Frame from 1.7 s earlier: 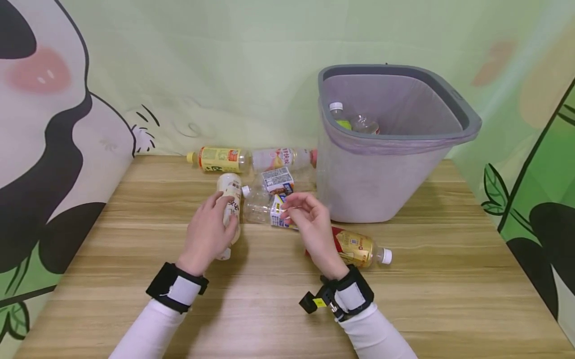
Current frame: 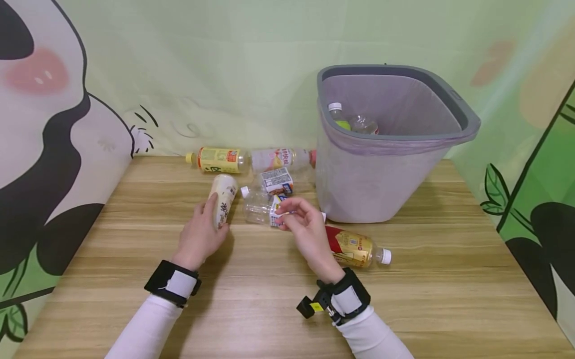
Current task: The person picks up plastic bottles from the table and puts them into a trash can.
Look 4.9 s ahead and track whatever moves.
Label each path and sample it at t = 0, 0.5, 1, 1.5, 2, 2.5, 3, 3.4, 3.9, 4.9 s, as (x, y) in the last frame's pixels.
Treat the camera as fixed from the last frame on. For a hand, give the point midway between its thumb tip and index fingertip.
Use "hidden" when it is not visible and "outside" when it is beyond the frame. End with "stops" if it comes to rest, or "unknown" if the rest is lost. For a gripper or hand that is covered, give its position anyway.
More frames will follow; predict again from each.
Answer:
cream milk tea bottle: (221, 202) (225, 197) (252, 196) (268, 200) (278, 200) (281, 198) (284, 199) (287, 191) (290, 161) (387, 53)
left hand: (223, 207) (227, 199) (252, 195) (266, 197) (268, 198) (264, 201) (264, 206) (262, 207) (270, 199) (273, 200)
right hand: (279, 208) (282, 207) (287, 200) (283, 196) (285, 194) (284, 198) (286, 198) (289, 191) (292, 169) (376, 63)

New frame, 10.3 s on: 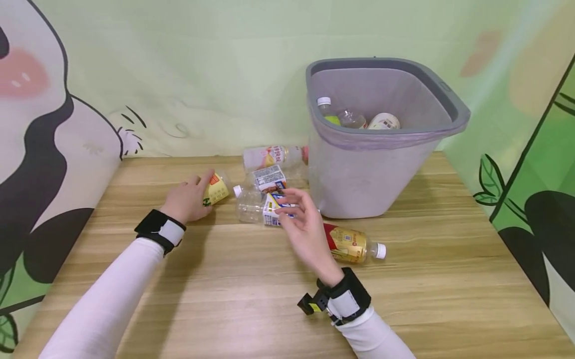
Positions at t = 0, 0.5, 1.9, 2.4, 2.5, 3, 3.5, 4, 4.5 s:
yellow-label bottle with yellow cap: (207, 193) (207, 199) (271, 204) (277, 204) (279, 204) (282, 205) (286, 188) (285, 155) (319, 88)
left hand: (216, 188) (215, 190) (266, 191) (271, 196) (270, 196) (266, 197) (260, 190) stops
right hand: (278, 202) (284, 199) (284, 199) (284, 199) (284, 200) (284, 201) (287, 187) (290, 158) (332, 97)

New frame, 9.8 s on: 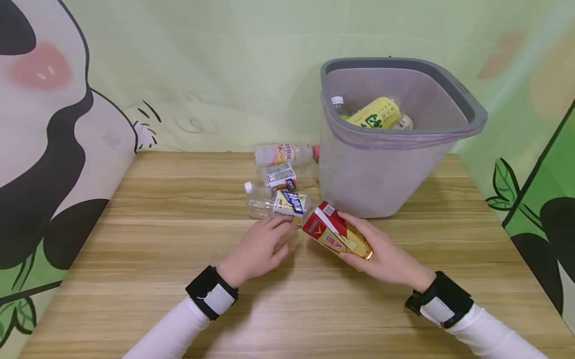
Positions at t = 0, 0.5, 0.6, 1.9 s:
red and gold label bottle: (342, 234) (337, 217) (337, 212) (348, 99)
left hand: (290, 230) (288, 216) (288, 213) (293, 205)
right hand: (334, 230) (330, 213) (329, 209) (338, 116)

